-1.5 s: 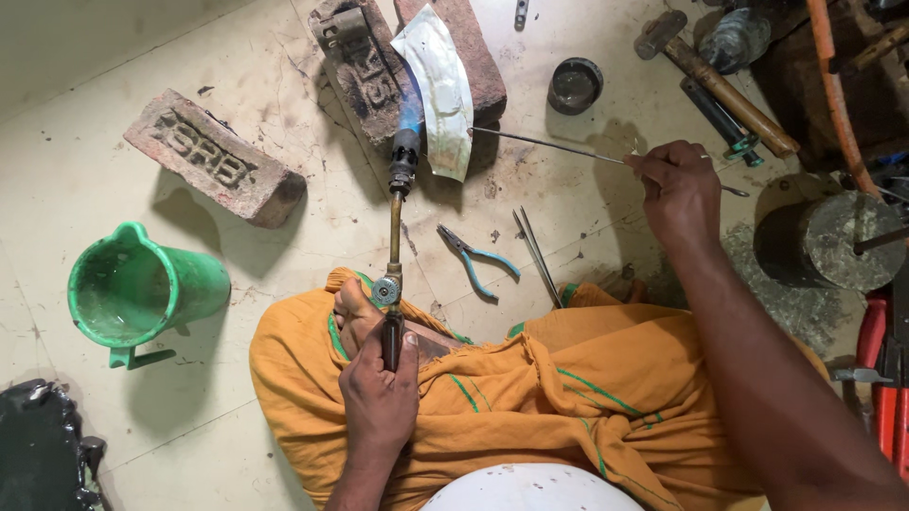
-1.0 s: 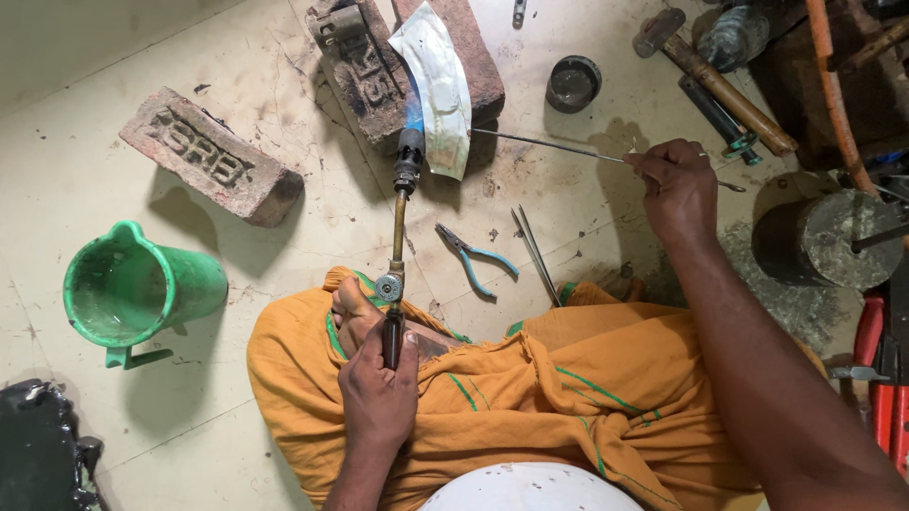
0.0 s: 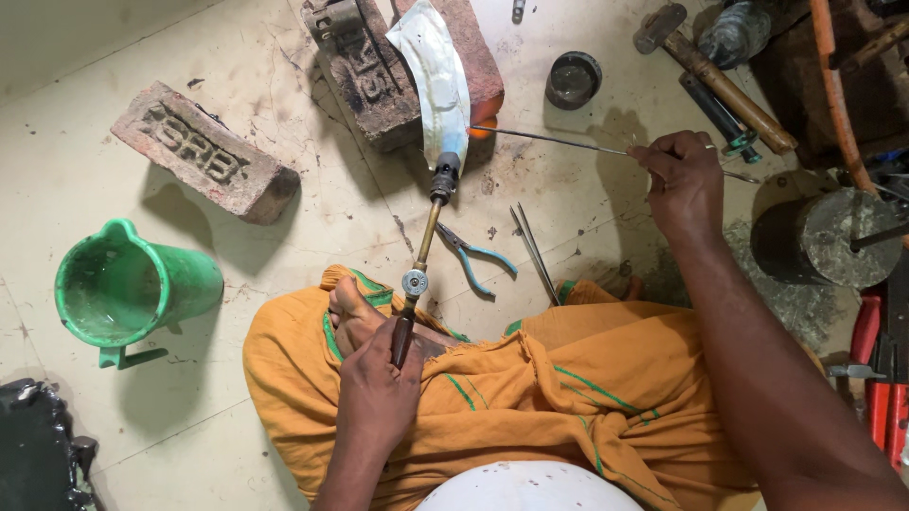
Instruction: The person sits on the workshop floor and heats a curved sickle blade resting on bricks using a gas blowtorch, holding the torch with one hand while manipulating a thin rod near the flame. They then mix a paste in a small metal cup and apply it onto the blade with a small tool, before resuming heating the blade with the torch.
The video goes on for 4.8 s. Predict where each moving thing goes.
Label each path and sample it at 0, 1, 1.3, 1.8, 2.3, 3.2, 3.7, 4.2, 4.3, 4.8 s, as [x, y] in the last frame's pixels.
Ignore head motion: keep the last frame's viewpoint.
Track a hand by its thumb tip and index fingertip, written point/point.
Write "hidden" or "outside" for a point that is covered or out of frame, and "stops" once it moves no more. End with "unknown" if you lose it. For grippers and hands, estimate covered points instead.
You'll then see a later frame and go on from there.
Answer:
long thin metal rod: [615, 152] [621, 151] [612, 147] [609, 155] [602, 156] [602, 153] [597, 155] stops

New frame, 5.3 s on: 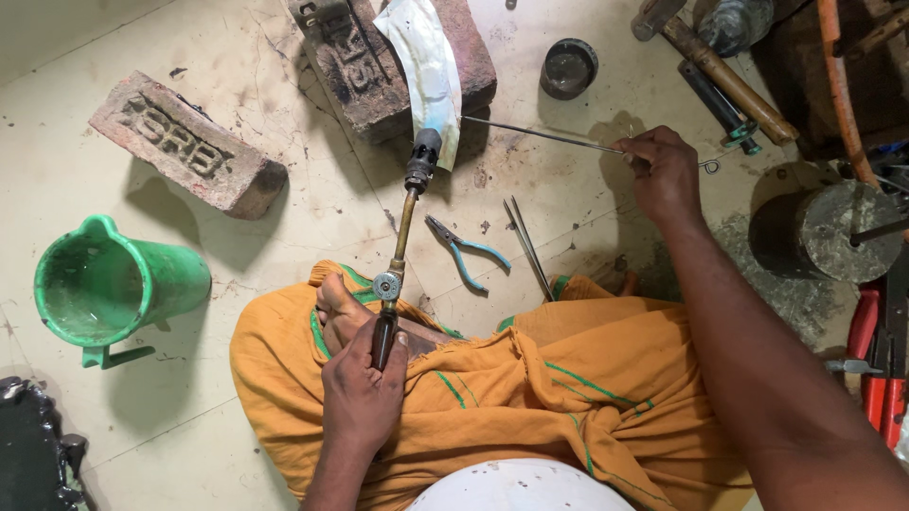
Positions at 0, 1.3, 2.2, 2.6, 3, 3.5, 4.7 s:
brass gas blowtorch: [396, 265] [404, 278] [413, 291] [407, 283] [312, 280] [326, 273] [312, 295]
long thin metal rod: [591, 145] [644, 198] stops
long metal tweezers: [528, 248] [528, 248] [528, 248] [528, 248] [523, 237] [490, 254] [753, 63]
left hand: [401, 338]/[389, 321] [398, 359]/[388, 327] [402, 363]/[390, 321] [395, 358]/[383, 324] [329, 355]/[325, 327] [336, 345]/[332, 318] [334, 358]/[327, 322]
right hand: [639, 161]/[617, 145] [679, 200]/[668, 191] [501, 294]/[491, 246] [381, 341]/[368, 307] [532, 267]/[545, 247] [498, 278]/[499, 261] [740, 78]/[763, 67]

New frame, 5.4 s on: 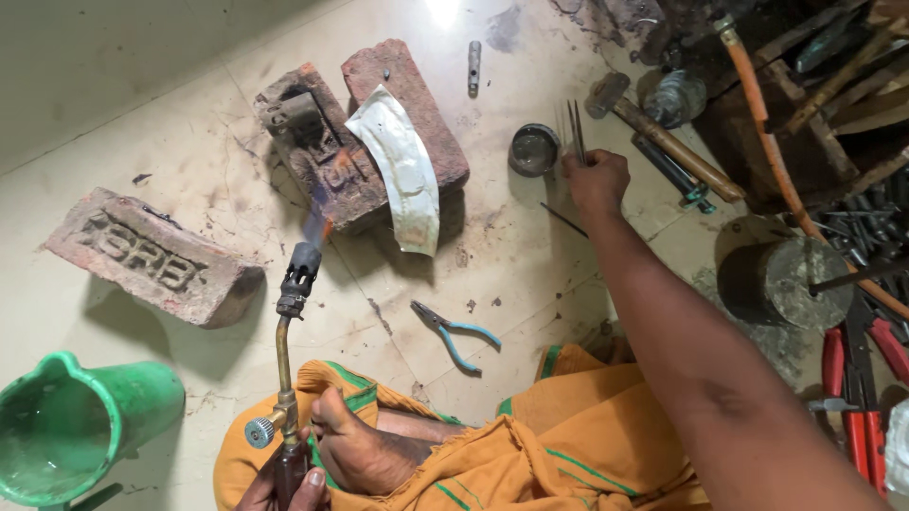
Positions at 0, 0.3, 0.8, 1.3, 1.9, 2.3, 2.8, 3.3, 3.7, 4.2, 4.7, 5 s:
brass gas blowtorch: [286, 397] [300, 392] [313, 386] [334, 380] [336, 386] [332, 397] stops
long metal tweezers: [579, 143] [569, 138] [584, 172] [542, 299] [563, 327] [571, 464] [508, 485] [490, 384] stops
small round metal cup: [534, 150] [537, 150] [551, 192] [511, 305] [533, 329] [534, 433] [479, 479] [458, 491] [457, 491] stops
blue-handled pliers: [450, 331] [450, 331] [450, 331] [450, 331] [450, 331] [450, 331] [450, 331] [450, 331] [464, 314] [483, 237] [471, 236] [471, 237]
left hand: [315, 477]/[306, 435] [326, 475]/[316, 438] [334, 468]/[321, 434] [340, 453]/[310, 427] [350, 487]/[270, 460] outside/[470, 425] [502, 505]/[455, 422] [486, 507]/[429, 446] [486, 510]/[425, 442] stops
right hand: [565, 153]/[574, 164] [557, 153]/[568, 155] [575, 190]/[586, 189] [537, 302]/[550, 299] [562, 321]/[567, 313] [574, 411]/[569, 396] [527, 415]/[518, 399] [479, 339]/[484, 326] [466, 318]/[476, 320] [483, 243]/[504, 251] [471, 240]/[490, 245] [471, 242]/[490, 247]

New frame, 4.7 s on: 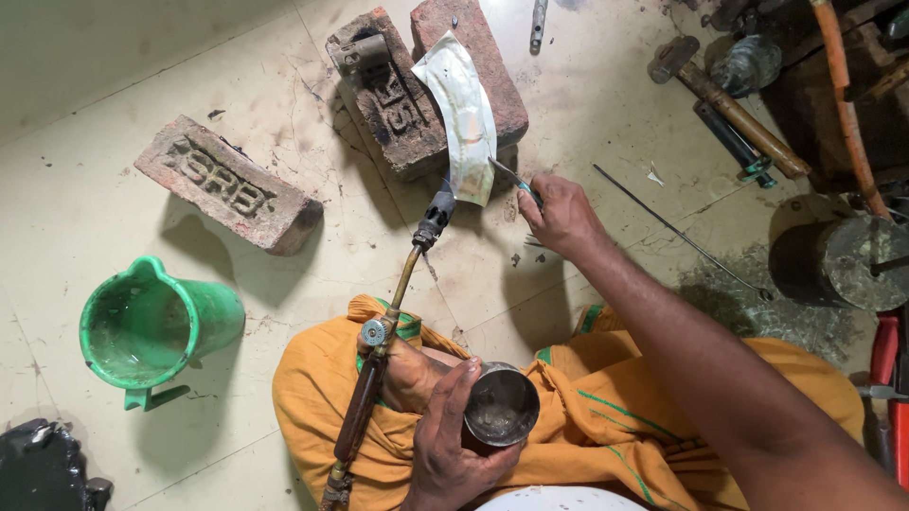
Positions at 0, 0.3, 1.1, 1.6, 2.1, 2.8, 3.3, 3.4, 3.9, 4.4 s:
long metal tweezers: [541, 243] [541, 243] [541, 243] [541, 243] [557, 292] outside outside [483, 510] outside outside
small round metal cup: [498, 407] [498, 407] [499, 406] [498, 406] [463, 437] [455, 446] stops
blue-handled pliers: [524, 187] [525, 187] [540, 191] [524, 299] stops
left hand: [520, 436]/[469, 364] [520, 436]/[469, 363] [519, 435]/[471, 364] [518, 435]/[471, 364] [489, 470]/[430, 402] [484, 474]/[424, 407] stops
right hand: [522, 194]/[539, 201] [523, 195]/[539, 202] [542, 200]/[553, 216] [550, 295]/[550, 286] [591, 282]/[592, 280] [563, 474]/[546, 438] [575, 490]/[557, 453] [577, 494]/[569, 467] [556, 488]/[540, 456] [555, 494]/[534, 460]

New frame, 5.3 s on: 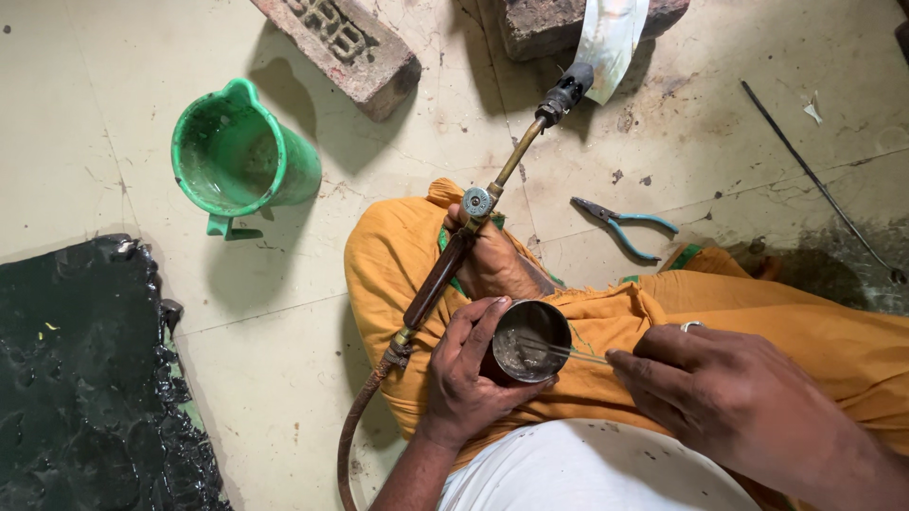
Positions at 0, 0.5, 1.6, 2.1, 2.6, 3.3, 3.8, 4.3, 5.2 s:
long metal tweezers: [589, 356] [585, 367] [596, 349] [586, 354] [600, 361] [597, 363] [596, 365] [589, 367] [686, 83]
right hand: [640, 409]/[627, 364] [641, 415]/[624, 374] [658, 415]/[626, 359] [640, 415]/[623, 369] [657, 418]/[641, 376] [660, 417]/[639, 370] [664, 415]/[641, 383] [650, 420]/[624, 372] [701, 100]/[705, 84]

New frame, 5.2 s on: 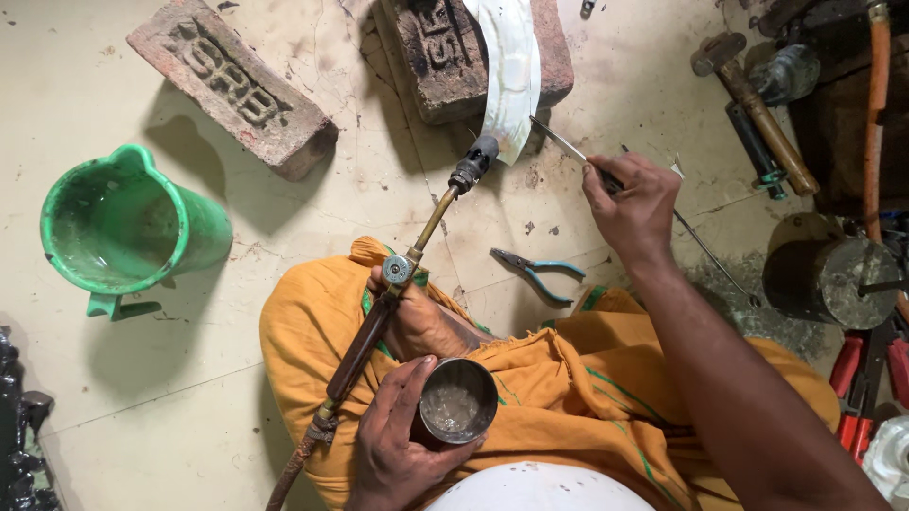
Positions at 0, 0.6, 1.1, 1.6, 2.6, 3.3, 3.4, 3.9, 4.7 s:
long metal tweezers: [577, 153] [574, 146] [621, 208] [660, 232] [565, 417] [572, 435] [563, 421] [561, 448] [559, 452]
small round metal cup: [456, 402] [456, 402] [567, 341] [571, 270] [506, 411] stops
left hand: [479, 436]/[431, 358] [479, 434]/[430, 357] [558, 376]/[553, 303] [572, 306]/[561, 230] [518, 448]/[490, 364] [518, 456]/[496, 370] stops
right hand: [590, 168]/[592, 155] [584, 163]/[588, 149] [628, 217]/[634, 213] [680, 259]/[682, 246] [619, 461]/[606, 426] [617, 482]/[600, 447] [616, 474]/[602, 436] [607, 482]/[587, 447] [609, 492]/[583, 454]

